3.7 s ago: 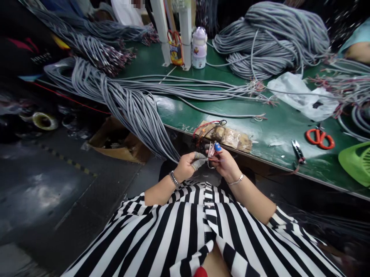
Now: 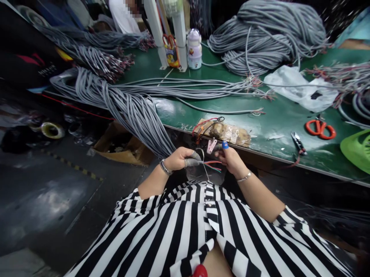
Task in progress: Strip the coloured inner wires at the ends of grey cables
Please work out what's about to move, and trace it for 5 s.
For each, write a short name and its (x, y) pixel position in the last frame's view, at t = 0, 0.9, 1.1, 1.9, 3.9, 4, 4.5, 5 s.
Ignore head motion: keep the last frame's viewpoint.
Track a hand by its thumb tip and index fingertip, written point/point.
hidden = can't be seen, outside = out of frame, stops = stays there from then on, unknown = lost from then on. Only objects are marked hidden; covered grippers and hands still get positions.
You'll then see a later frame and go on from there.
grey cable with coloured inner wires: (195, 162) (200, 155) (198, 164) (198, 162) hidden hidden hidden hidden
grey cable with coloured inner wires: (214, 112) (214, 112) (214, 112) (214, 112) (214, 112) (222, 112) (223, 102) (186, 188)
left hand: (200, 165)/(200, 163) (206, 159)/(203, 159) (202, 167)/(201, 169) (202, 163)/(201, 163) (210, 119)/(213, 112) (211, 118)/(215, 111) (218, 108)/(213, 109) (189, 189)/(196, 188)
right hand: (222, 141)/(217, 152) (218, 136)/(212, 148) (221, 138)/(214, 149) (217, 139)/(210, 150) (260, 129)/(252, 133) (260, 129)/(253, 133) (257, 131)/(253, 135) (256, 132)/(252, 133)

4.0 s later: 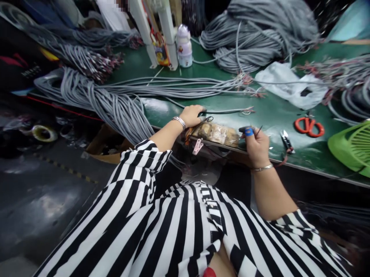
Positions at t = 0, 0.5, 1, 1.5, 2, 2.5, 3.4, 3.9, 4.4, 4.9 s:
grey cable with coloured inner wires: (209, 112) (204, 103) (167, 189) (177, 166) (178, 170) (173, 167) (168, 168) (168, 166) (175, 167) (175, 167)
left hand: (200, 118)/(205, 110) (205, 108)/(200, 109) (171, 194)/(181, 192) (182, 165)/(187, 166) (184, 170)/(184, 170) (177, 165)/(179, 169) (170, 168)/(174, 171) (169, 165)/(173, 168) (177, 166)/(181, 168) (178, 165)/(181, 167)
right hand: (247, 129)/(241, 132) (244, 131)/(241, 135) (244, 132)/(241, 132) (217, 158)/(215, 157) (192, 161)/(194, 162) (188, 165)/(189, 160) (189, 166)/(184, 167) (205, 160)/(200, 155) (188, 167)/(193, 175) (188, 167)/(193, 176)

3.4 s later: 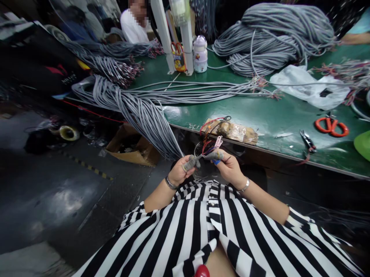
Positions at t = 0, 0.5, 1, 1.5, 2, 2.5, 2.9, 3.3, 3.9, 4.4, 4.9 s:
grey cable with coloured inner wires: (192, 161) (190, 160) (197, 161) (197, 161) (199, 163) (193, 162) (191, 165) (195, 178) (203, 175) (199, 169) (205, 155)
left hand: (195, 161)/(195, 165) (193, 158)/(195, 163) (200, 159)/(202, 162) (200, 159)/(201, 162) (206, 163)/(203, 163) (193, 159)/(196, 162) (193, 168)/(195, 168) (194, 179)/(198, 181) (208, 176)/(208, 173) (203, 171)/(204, 168) (209, 154)/(208, 153)
right hand: (212, 159)/(207, 160) (227, 154)/(221, 151) (211, 161)/(213, 170) (211, 161)/(214, 170) (205, 167)/(211, 175) (209, 171)/(203, 167) (202, 163)/(196, 161) (218, 169)/(217, 173) (213, 169)/(220, 177) (232, 147)/(235, 157) (222, 140)/(220, 148)

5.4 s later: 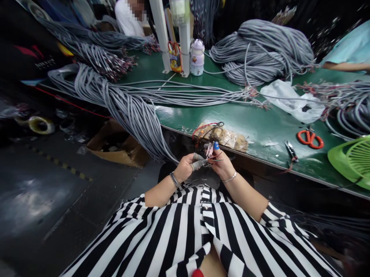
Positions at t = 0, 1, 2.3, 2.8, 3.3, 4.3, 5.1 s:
grey cable with coloured inner wires: (198, 163) (194, 171) (191, 180) (190, 176) (188, 175) (191, 179) (190, 176)
left hand: (206, 163)/(203, 162) (200, 172)/(198, 169) (196, 181)/(196, 178) (193, 178)/(194, 174) (190, 174)/(191, 174) (194, 178)/(191, 177) (194, 176)/(195, 175)
right hand: (215, 140)/(209, 149) (215, 142)/(209, 151) (216, 170)/(214, 163) (211, 177)/(209, 176) (211, 189)/(204, 186) (201, 178)/(207, 169) (219, 162)/(220, 162)

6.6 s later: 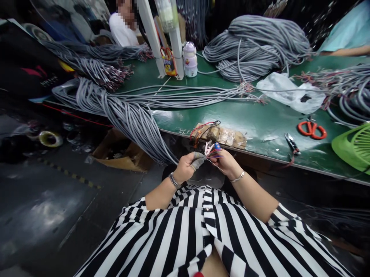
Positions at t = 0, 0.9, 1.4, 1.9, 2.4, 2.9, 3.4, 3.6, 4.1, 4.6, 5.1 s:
grey cable with coloured inner wires: (198, 160) (199, 165) (197, 169) (192, 181) (192, 182) (194, 161) (198, 162) (197, 168) (189, 176) (196, 162) (196, 167)
left hand: (204, 161)/(204, 159) (205, 164)/(204, 166) (204, 169)/(202, 171) (197, 181)/(197, 182) (197, 183)/(196, 183) (200, 162)/(200, 161) (205, 163)/(204, 163) (203, 170)/(202, 169) (194, 177)/(196, 176) (202, 163)/(202, 162) (202, 169)/(202, 169)
right hand: (212, 145)/(210, 154) (212, 141)/(209, 150) (215, 141)/(211, 151) (211, 161)/(210, 171) (212, 156)/(217, 162) (211, 139)/(207, 151) (214, 140)/(208, 151) (218, 141)/(211, 152) (216, 141)/(209, 151) (211, 140)/(208, 149) (219, 142)/(209, 151)

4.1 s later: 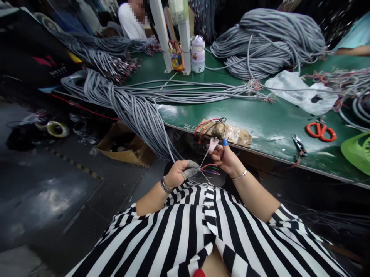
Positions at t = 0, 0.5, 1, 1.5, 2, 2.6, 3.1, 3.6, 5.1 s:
grey cable with coloured inner wires: (193, 170) (200, 157) (199, 162) (188, 166) (179, 156) (183, 160) hidden hidden hidden
grey cable with coloured inner wires: hidden hidden hidden hidden hidden hidden (203, 107) (239, 104) (200, 171)
thin black pick tool: hidden hidden hidden (231, 151) (248, 141) (272, 126) (277, 126) (281, 126) hidden
left hand: (198, 171)/(199, 171) (206, 158)/(205, 158) (206, 164)/(205, 165) (193, 166)/(193, 166) (183, 156)/(185, 151) (184, 129)/(186, 125) (195, 111)/(190, 107) (233, 117)/(231, 121) (202, 170)/(202, 169)
right hand: (221, 137)/(213, 148) (216, 136)/(212, 145) (224, 138)/(213, 148) (222, 149)/(214, 157) (216, 154)/(214, 160) (257, 126)/(251, 128) (250, 130)/(246, 131) (260, 126)/(257, 127) (210, 169)/(208, 167)

